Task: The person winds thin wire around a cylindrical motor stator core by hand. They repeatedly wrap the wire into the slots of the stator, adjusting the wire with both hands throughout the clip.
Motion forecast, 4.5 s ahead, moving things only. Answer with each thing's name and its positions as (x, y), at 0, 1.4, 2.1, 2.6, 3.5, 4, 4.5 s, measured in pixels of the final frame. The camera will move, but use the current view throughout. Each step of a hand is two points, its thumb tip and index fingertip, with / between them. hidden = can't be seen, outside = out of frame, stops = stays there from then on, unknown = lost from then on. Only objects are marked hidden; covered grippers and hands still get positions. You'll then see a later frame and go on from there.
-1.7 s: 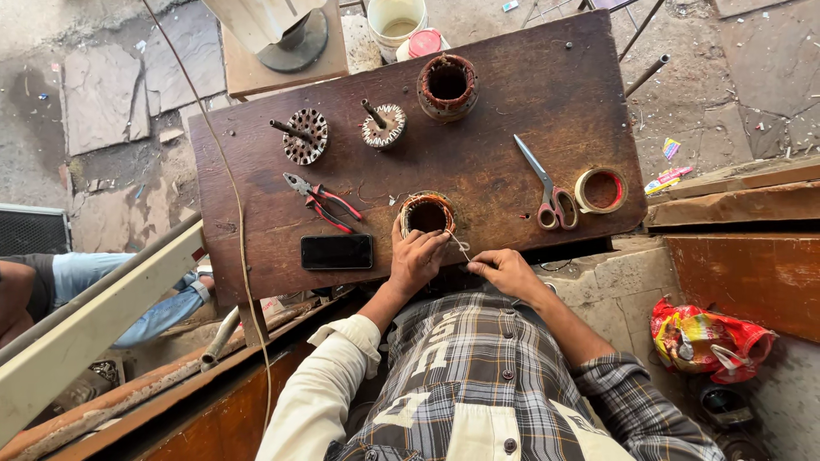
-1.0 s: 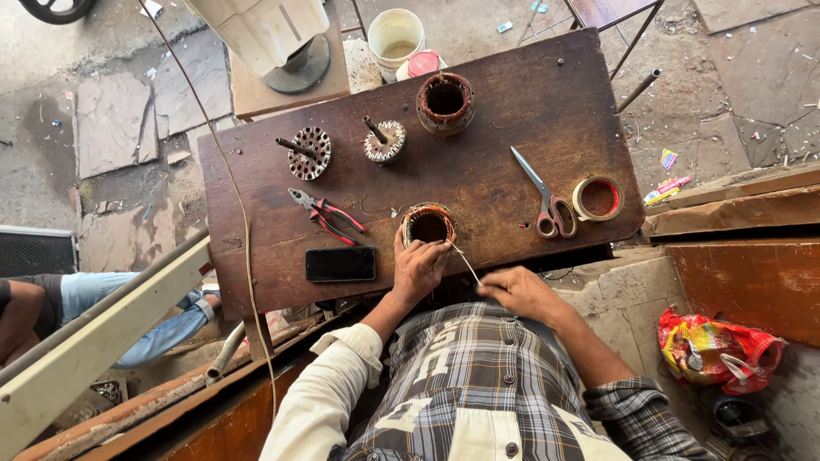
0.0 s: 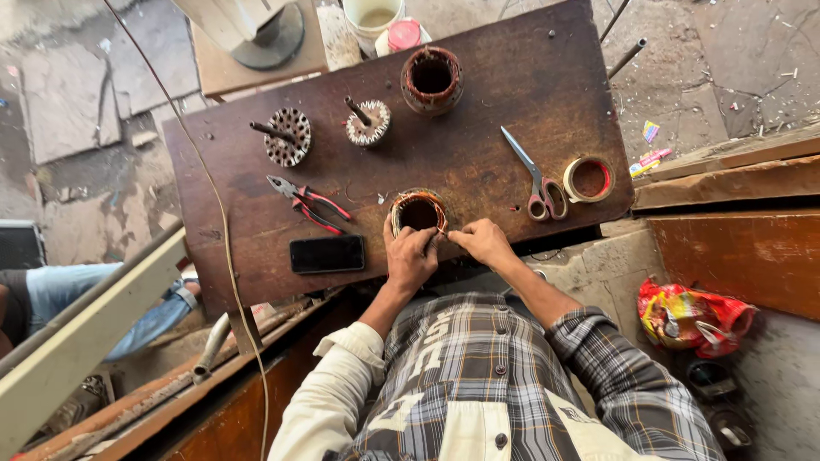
thin white binding wire: (443, 234) (467, 224) (464, 242) (460, 236) (462, 241) (463, 239) (448, 236)
left hand: (437, 238)/(436, 231) (443, 234)/(427, 207) (445, 235)/(426, 206) (445, 237)/(435, 214) stops
right hand: (450, 234)/(463, 242) (499, 189)/(498, 189) (481, 225)/(483, 231) (471, 232)/(477, 233) (470, 223)/(459, 228) (479, 233)/(483, 237) (459, 233)/(460, 237)

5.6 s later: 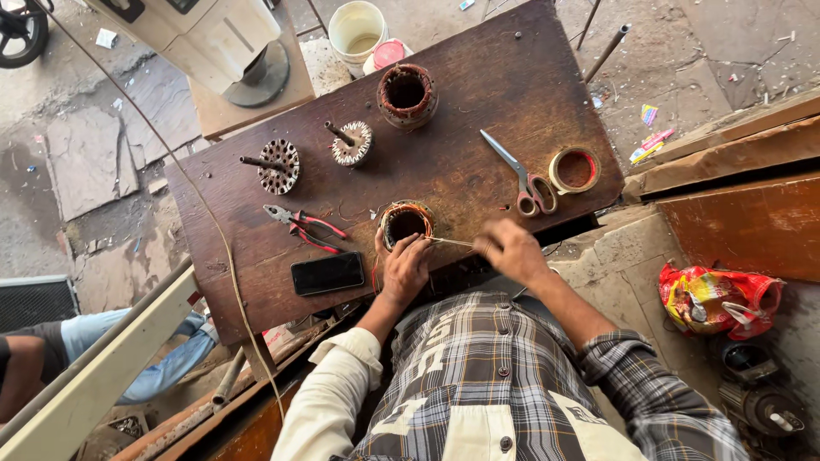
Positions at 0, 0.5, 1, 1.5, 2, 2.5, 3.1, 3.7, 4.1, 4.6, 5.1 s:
thin white binding wire: (451, 242) (445, 248) (432, 246) (430, 246) (440, 260) (441, 256) (431, 253) (432, 247) (484, 213) (446, 233) (450, 226)
left hand: (424, 248)/(429, 238) (430, 246)/(427, 244) (430, 247)/(426, 246) (431, 249)/(420, 233) (436, 249)/(422, 246) (438, 239)/(421, 248) (427, 254)/(421, 241) (431, 250)/(422, 240) (428, 252)/(418, 246) (429, 251)/(420, 244) (429, 251)/(414, 226)
right hand: (476, 243)/(483, 235) (460, 225)/(459, 250) (437, 244)/(449, 251) (436, 240)/(462, 246) (441, 257)/(444, 261) (445, 256)/(446, 261) (441, 253)/(454, 261) (442, 240)/(459, 238) (542, 186)/(549, 173) (448, 226)/(449, 219) (472, 181)/(472, 186)

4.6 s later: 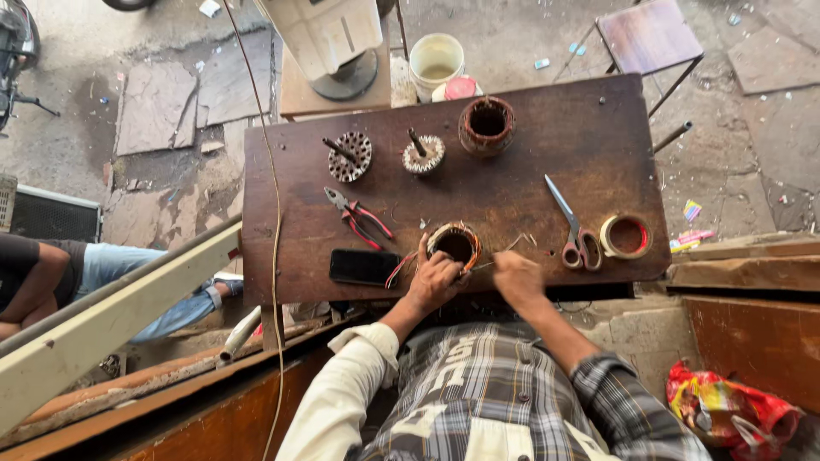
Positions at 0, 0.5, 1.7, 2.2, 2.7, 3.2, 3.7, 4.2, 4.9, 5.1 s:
thin white binding wire: (488, 262) (498, 256) (481, 282) (489, 266) (467, 265) (493, 268) (493, 271) (475, 259) (489, 278) (486, 268)
left hand: (468, 275)/(462, 265) (469, 274)/(463, 246) (468, 277)/(460, 244) (468, 277)/(455, 243) (466, 276)/(452, 245) (467, 278)/(464, 250) (468, 277)/(472, 260) (464, 280)/(469, 257) (466, 278)/(479, 258) (468, 277)/(473, 252)
right hand: (492, 256)/(495, 250) (533, 220)/(530, 225) (492, 261)/(492, 262) (496, 249)/(494, 248) (470, 271)/(470, 258) (518, 264)/(512, 264) (533, 251)/(526, 250) (480, 256)/(483, 250) (495, 278)/(487, 289) (496, 264)/(507, 271)

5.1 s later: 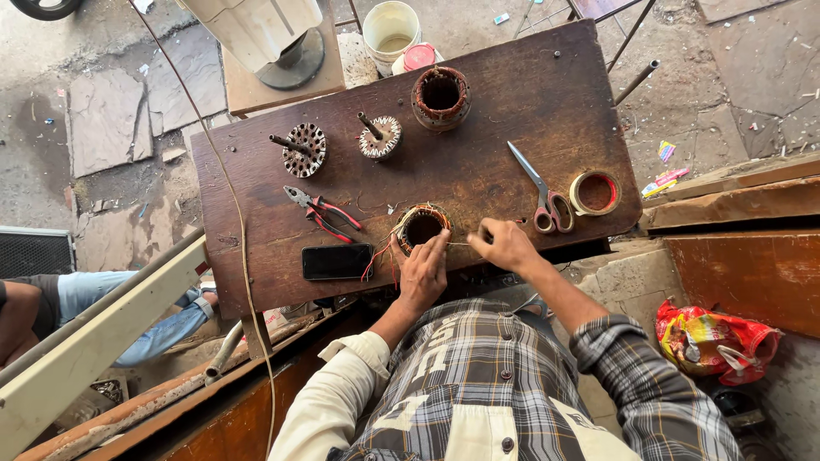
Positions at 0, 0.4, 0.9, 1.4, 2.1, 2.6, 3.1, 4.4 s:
thin white binding wire: (459, 243) (446, 250) (446, 252) (492, 223) (463, 246) (464, 263) (454, 248) (465, 261)
left hand: (441, 255)/(442, 229) (437, 255)/(439, 243) (441, 253)/(436, 244) (443, 249)/(445, 234) (442, 253)/(439, 224) (442, 252)/(430, 220) stops
right hand: (468, 238)/(481, 243) (453, 250)/(482, 242) (454, 250)/(484, 247) (532, 207)/(534, 199) (454, 230)/(452, 226) (474, 250)/(474, 249) (453, 245)/(451, 238) (484, 260)/(484, 257)

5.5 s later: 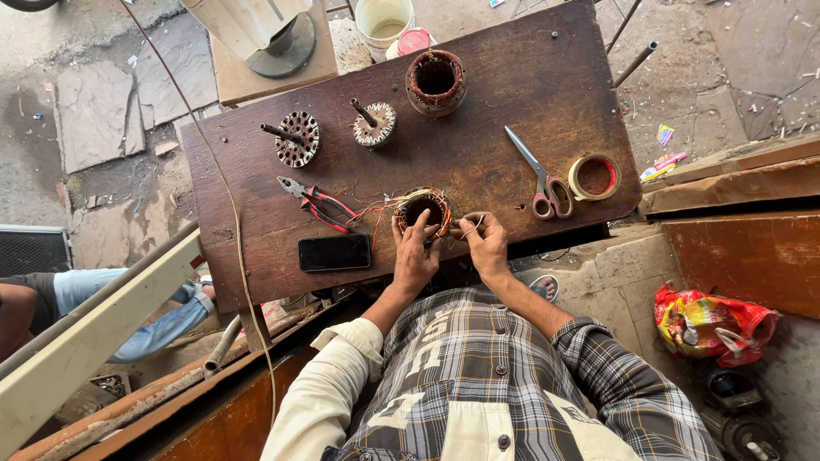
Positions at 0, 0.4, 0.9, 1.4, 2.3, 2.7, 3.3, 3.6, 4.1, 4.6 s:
thin white binding wire: (465, 227) (475, 229) (459, 247) (463, 248) (455, 240) (441, 229) (458, 236) (458, 243) (460, 242) (444, 238)
left hand: (439, 241)/(426, 208) (439, 240)/(425, 208) (439, 241)/(435, 213) (438, 243)/(426, 209) (441, 241)/(419, 209) (439, 241)/(419, 210) (437, 244)/(441, 233) (438, 243)/(441, 235) (438, 243)/(441, 235) (438, 240)/(433, 226)
right hand: (463, 216)/(463, 214) (480, 210)/(479, 208) (473, 230)/(473, 230) (483, 242)/(486, 242) (447, 237)/(446, 239) (442, 225)/(442, 221) (468, 237)/(462, 231) (474, 253)/(474, 249) (476, 233)/(472, 232) (452, 235)/(468, 248)

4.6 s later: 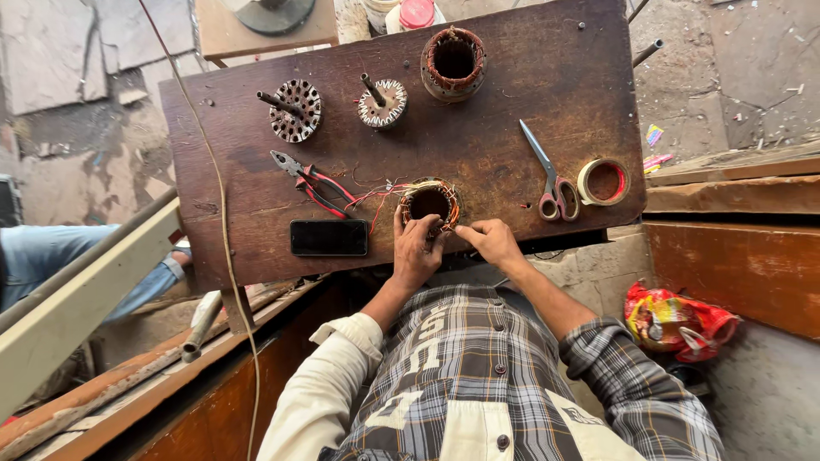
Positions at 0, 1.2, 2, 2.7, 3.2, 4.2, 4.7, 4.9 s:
copper-wound motor stator with lead wires: (429, 205) (430, 203) (413, 198) (414, 203) (428, 201) stops
thin white binding wire: (448, 230) (452, 232) hidden hidden (462, 233) (457, 257) (463, 216) (464, 222)
left hand: (444, 234)/(441, 219) (448, 236)/(444, 221) (426, 213)/(431, 191) (439, 233)/(422, 195) (444, 227)/(437, 194) (444, 230)/(431, 196) (452, 227)/(438, 193) (451, 229)/(431, 191)
right hand: (457, 228)/(471, 242) (460, 230)/(494, 242) (418, 159)/(418, 155) (435, 173)/(432, 174) (485, 214)/(486, 217) (455, 218)/(457, 217) (465, 213)/(468, 201) (466, 214)/(466, 206)

